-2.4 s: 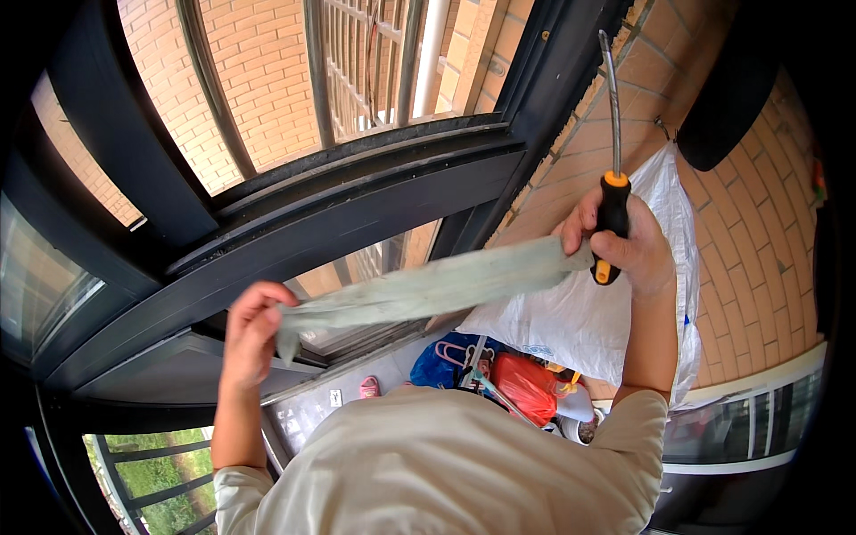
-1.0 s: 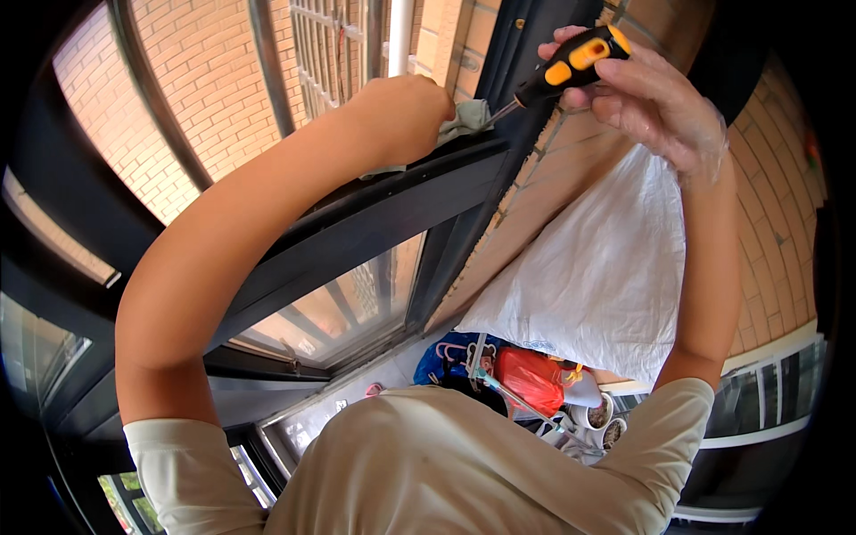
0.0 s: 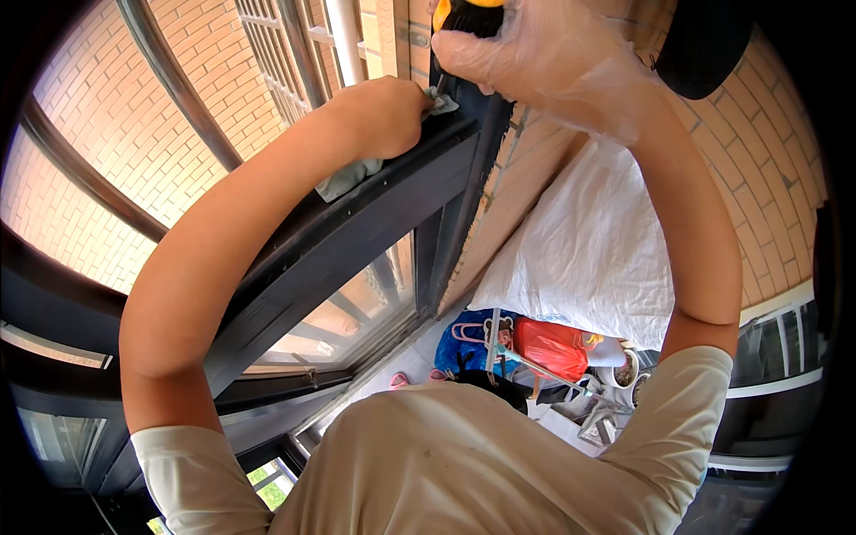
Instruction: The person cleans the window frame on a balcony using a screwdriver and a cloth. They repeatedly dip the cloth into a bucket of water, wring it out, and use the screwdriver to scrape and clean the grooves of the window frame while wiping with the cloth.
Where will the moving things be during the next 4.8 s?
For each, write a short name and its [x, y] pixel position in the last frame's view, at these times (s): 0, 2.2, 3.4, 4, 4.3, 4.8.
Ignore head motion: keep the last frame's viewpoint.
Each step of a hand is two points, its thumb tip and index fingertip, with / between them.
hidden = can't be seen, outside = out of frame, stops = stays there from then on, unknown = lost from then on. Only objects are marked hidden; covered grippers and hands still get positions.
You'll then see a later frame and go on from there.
black and orange screwdriver: [453, 37] [465, 62] [389, 82] [405, 72] [406, 78] [358, 126]
gray-green cloth: [350, 177] [392, 129] [312, 183] [266, 215] [184, 141] [160, 157]
left hand: [405, 114]/[424, 105] [355, 132]/[380, 119] [247, 232]/[260, 216] [194, 270]/[191, 244] [151, 150]/[155, 143] [139, 145]/[142, 146]
right hand: [440, 46]/[450, 25] [490, 49]/[488, 32] [495, 11]/[486, 16] [464, 42]/[411, 33] [447, 50]/[407, 50] [402, 108]/[366, 106]

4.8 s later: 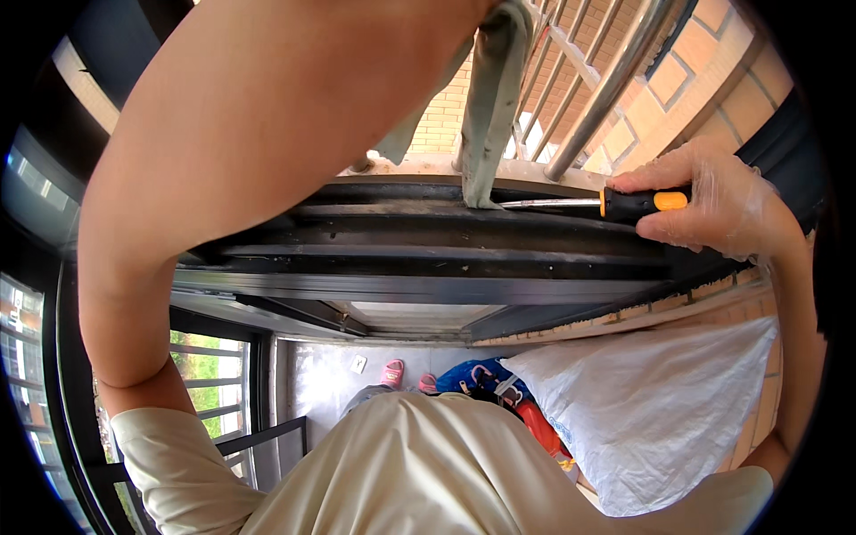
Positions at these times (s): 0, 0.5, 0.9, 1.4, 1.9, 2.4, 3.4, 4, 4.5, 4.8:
black and orange screwdriver: [606, 203] [486, 198] [440, 203] [428, 203] [640, 229] [707, 311] [732, 360] [652, 445] [636, 442] [632, 424]
gray-green cloth: [495, 87] [368, 157] [355, 165] [437, 39] [465, 210] [498, 194] [638, 214] [555, 197] [541, 199] [495, 200]
left hand: [488, 44]/[470, 43] [439, 65]/[423, 74] [436, 47]/[423, 46] [472, 64]/[468, 59] [553, 149]/[551, 132] [555, 175]/[577, 154] [630, 201]/[649, 190] [646, 208]/[642, 196] [617, 200]/[617, 193] [582, 188]/[585, 183]
right hand: [653, 230]/[622, 192] [545, 221]/[520, 178] [490, 224]/[468, 185] [479, 221]/[459, 189] [682, 269]/[661, 218] [727, 371]/[730, 308] [722, 406]/[746, 364] [629, 478]/[666, 451] [616, 472]/[648, 445] [617, 457]/[645, 425]

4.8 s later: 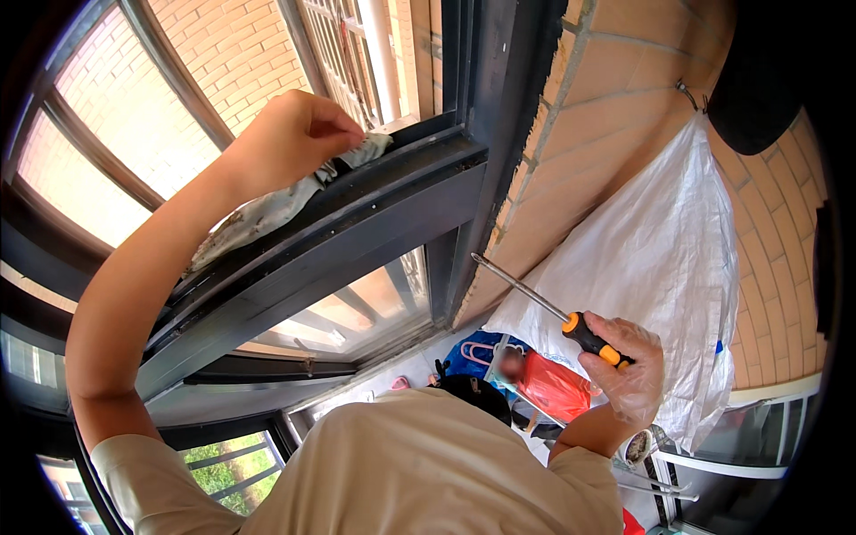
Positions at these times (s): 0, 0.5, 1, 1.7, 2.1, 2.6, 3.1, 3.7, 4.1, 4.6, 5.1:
black and orange screwdriver: [571, 322] [558, 246] [597, 295] [602, 309] [521, 203] [459, 172] [454, 184] [446, 171] [447, 192] [505, 128] [449, 92]
gray-green cloth: [278, 206] [315, 192] [452, 116] [454, 114] [370, 160] [381, 148] [372, 153] [363, 158] [348, 167] [364, 164] [231, 229]
left hand: [345, 146]/[350, 140] [392, 132]/[399, 121] [437, 118]/[445, 106] [412, 120]/[441, 106] [436, 111]/[431, 99] [451, 97]/[439, 98] [452, 97]/[436, 96] [447, 106]/[434, 102] [415, 118]/[412, 106] [421, 108]/[433, 109] [382, 168]/[422, 136]
right hand: [578, 365]/[588, 316] [572, 298]/[581, 240] [595, 339]/[614, 292] [597, 355]/[614, 309] [536, 249]/[542, 202] [473, 250]/[480, 197] [448, 257]/[458, 219] [438, 238]/[447, 203] [471, 253]/[466, 216] [592, 148]/[605, 108] [441, 43]/[461, 42]

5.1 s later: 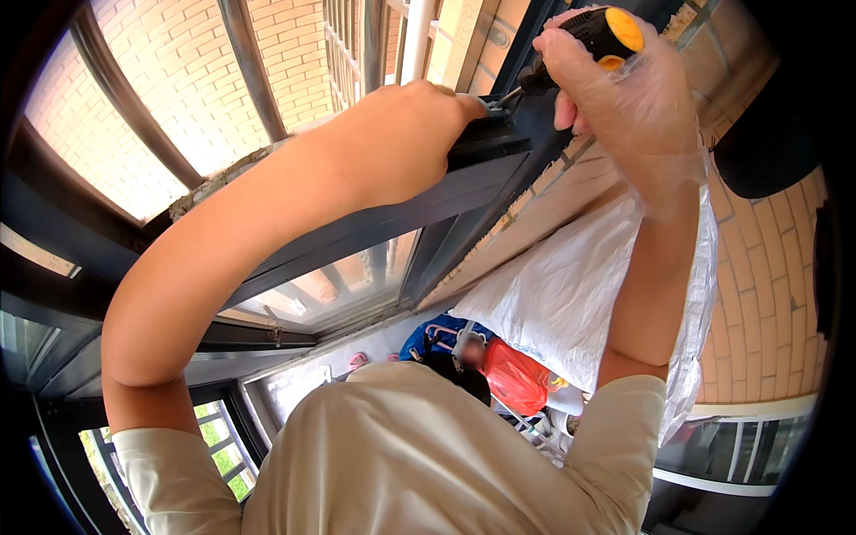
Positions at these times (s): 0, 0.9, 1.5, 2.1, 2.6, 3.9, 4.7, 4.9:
black and orange screwdriver: [538, 80] [457, 62] [509, 74] [519, 44] [504, 50] [490, 29] [466, 41] [496, 70]
gray-green cloth: [241, 171] [375, 126] [241, 179] [278, 164] [302, 156] [293, 158] [304, 123] [250, 155]
left hand: [429, 134]/[471, 112] [297, 135]/[319, 133] [370, 164]/[411, 129] [379, 172]/[422, 140] [395, 189]/[443, 151] [403, 180]/[438, 147] [216, 174]/[236, 142] [148, 216]/[168, 186]
right hand: [552, 36]/[559, 39] outside/[480, 24] [594, 82]/[556, 48] [586, 17]/[559, 1] [570, 27]/[545, 15] outside outside [565, 45]/[544, 20]

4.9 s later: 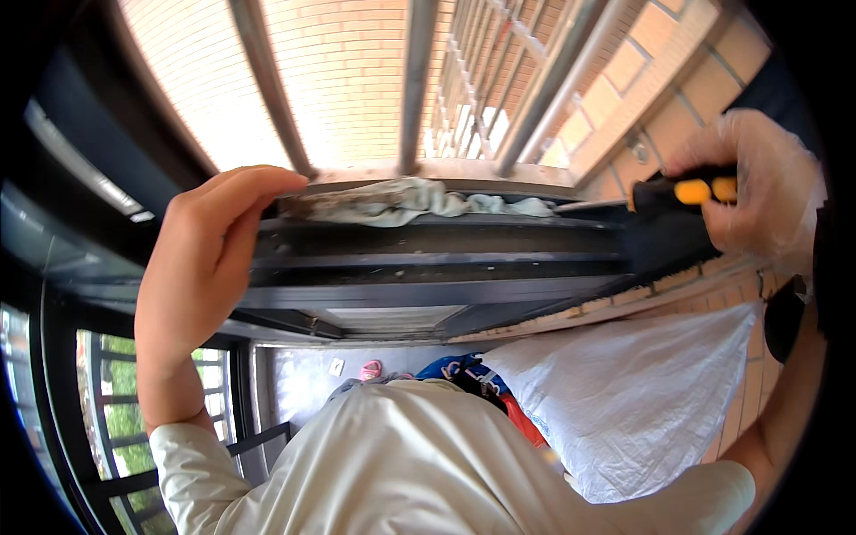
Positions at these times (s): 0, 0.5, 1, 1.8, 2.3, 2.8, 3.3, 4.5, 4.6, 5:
black and orange screwdriver: [637, 198] [644, 182] [630, 181] [609, 181] [558, 190] [534, 193] [492, 172] [503, 200] [498, 199] [467, 208]
gray-green cloth: [408, 201] [408, 195] [407, 191] [392, 136] [400, 115] [364, 203] [323, 173] [423, 73] [426, 65] [421, 53]
left hand: [259, 201]/[292, 180] [284, 200]/[316, 169] [312, 148]/[327, 129] [298, 31]/[325, 46] outside [306, 170]/[328, 143] [312, 129]/[303, 125] [314, 150]/[324, 134] [315, 151]/[326, 134] [304, 161]/[323, 137]
right hand: [701, 204]/[692, 169] [688, 201]/[673, 152] [668, 209]/[659, 161] [664, 207]/[648, 181] [609, 217]/[593, 186] [568, 215]/[556, 188] [547, 203]/[532, 161] [553, 234]/[519, 181] [547, 233]/[523, 185] [472, 228]/[464, 203]

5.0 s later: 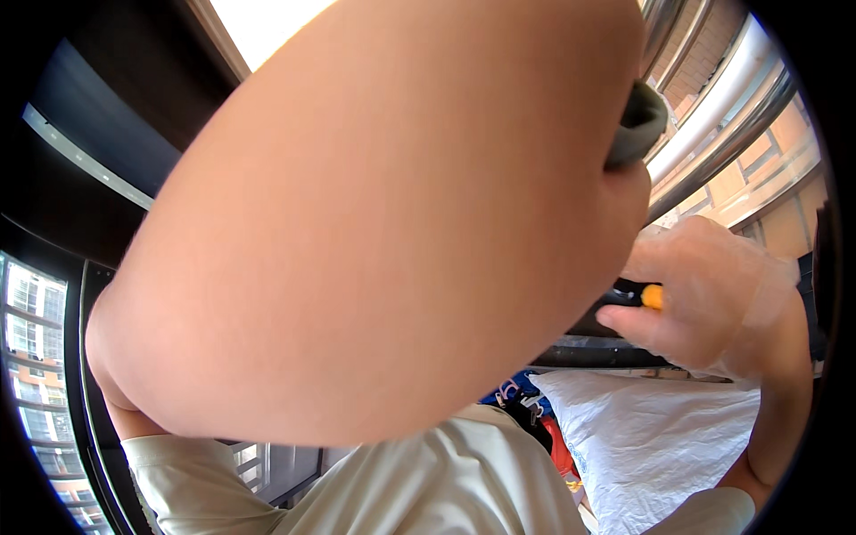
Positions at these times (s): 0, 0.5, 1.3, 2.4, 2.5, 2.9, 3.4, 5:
black and orange screwdriver: [619, 292] [591, 291] [643, 319] [471, 297] [480, 299] [481, 293] [477, 291] [526, 291]
gray-green cloth: [639, 124] [626, 117] [725, 75] [207, 404] [215, 403] [219, 384] [230, 382] [245, 374]
left hand: [471, 212]/[498, 186] [467, 207]/[504, 171] [496, 189]/[563, 138] [177, 404]/[177, 392] [179, 396]/[179, 385] [187, 381]/[188, 370] [201, 376]/[202, 364] [227, 369]/[227, 356]
right hand: [623, 318]/[614, 282] [585, 309]/[575, 287] [587, 324]/[595, 288] [510, 343]/[532, 319] [521, 347]/[541, 315] [533, 335]/[554, 299] [531, 344]/[550, 303] [565, 354]/[580, 316]

